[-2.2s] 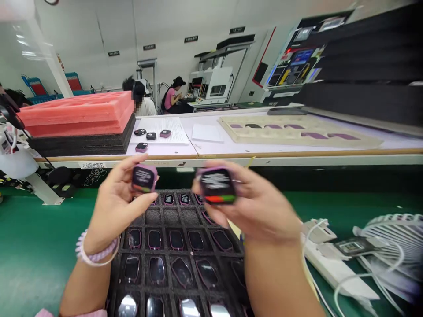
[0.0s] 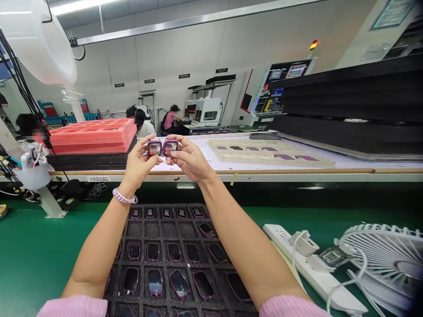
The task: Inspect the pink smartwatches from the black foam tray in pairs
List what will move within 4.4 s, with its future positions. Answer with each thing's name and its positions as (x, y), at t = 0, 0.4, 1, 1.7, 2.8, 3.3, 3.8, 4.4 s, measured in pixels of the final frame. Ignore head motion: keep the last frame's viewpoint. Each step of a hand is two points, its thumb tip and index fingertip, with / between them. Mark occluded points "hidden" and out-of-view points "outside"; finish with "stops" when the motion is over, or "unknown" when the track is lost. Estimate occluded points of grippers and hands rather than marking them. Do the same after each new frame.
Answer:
pink smartwatch: (155, 148) (154, 142) (146, 143) (154, 177) (153, 178) (136, 179) (120, 179) (137, 223)
pink smartwatch: (171, 147) (171, 143) (180, 139) (177, 178) (178, 178) (179, 183) (181, 188) (152, 225)
left hand: (161, 158)/(154, 136) (162, 150)/(154, 129) (156, 151)/(145, 130) (163, 184)/(155, 165) (156, 181)/(152, 167) unknown
right hand: (170, 153)/(168, 139) (170, 152)/(168, 133) (179, 147)/(177, 129) (178, 179)/(174, 166) (179, 181)/(177, 166) unknown

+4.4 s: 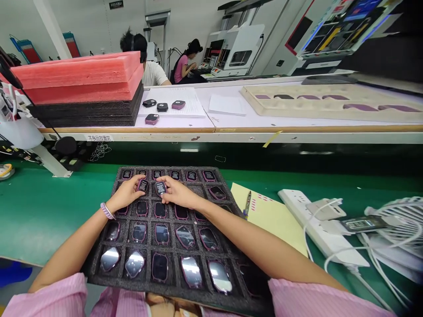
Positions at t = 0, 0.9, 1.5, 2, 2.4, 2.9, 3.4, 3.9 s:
pink smartwatch: (123, 210) (124, 205) (159, 138) (160, 146) stops
pink smartwatch: (217, 193) (216, 190) (183, 144) (199, 139) (199, 143) (207, 140) (215, 138) (219, 138)
left hand: (144, 193)/(146, 178) (126, 207)/(120, 206) (176, 138)/(165, 139) (171, 149)/(164, 137) (173, 147)/(165, 136) (168, 150)/(163, 136) stops
right hand: (161, 196)/(154, 181) (213, 193)/(212, 192) (183, 148)/(173, 135) (193, 149)/(179, 139) (194, 150)/(176, 140) (198, 150)/(180, 138) stops

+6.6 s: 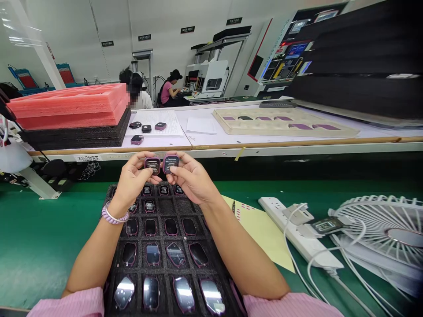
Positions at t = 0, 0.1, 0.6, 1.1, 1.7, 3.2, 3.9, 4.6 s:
pink smartwatch: (152, 166) (152, 166) (152, 165) (149, 165) (143, 165) (139, 163) (133, 164) (150, 165)
left hand: (156, 169)/(152, 156) (156, 169)/(152, 156) (156, 169)/(152, 156) (161, 171)/(152, 154) (154, 168)/(150, 152) (148, 166)/(145, 151) (145, 165)/(140, 149) (152, 161)/(148, 148)
right hand: (168, 169)/(167, 155) (168, 171)/(167, 155) (170, 172)/(168, 155) (169, 173)/(166, 156) (168, 174)/(164, 157) (163, 175)/(160, 158) (169, 177)/(166, 156) (178, 164)/(174, 148)

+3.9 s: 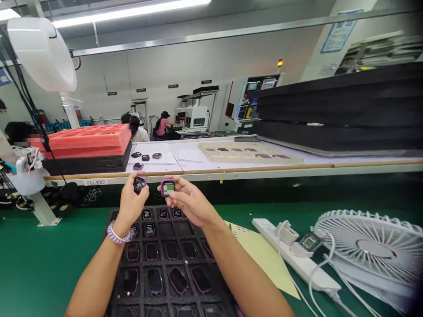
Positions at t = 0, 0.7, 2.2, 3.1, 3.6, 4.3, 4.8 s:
pink smartwatch: (139, 185) (152, 185) (155, 188) (156, 189) (157, 189) stops
left hand: (148, 185)/(144, 173) (154, 181)/(150, 173) (156, 185)/(154, 179) (156, 191)/(155, 180) (157, 191)/(156, 180) stops
right hand: (168, 194)/(164, 178) (174, 184)/(171, 173) (169, 194)/(167, 177) (170, 194)/(168, 177) (171, 185)/(168, 177) (173, 180)/(169, 177) (169, 185)/(169, 178)

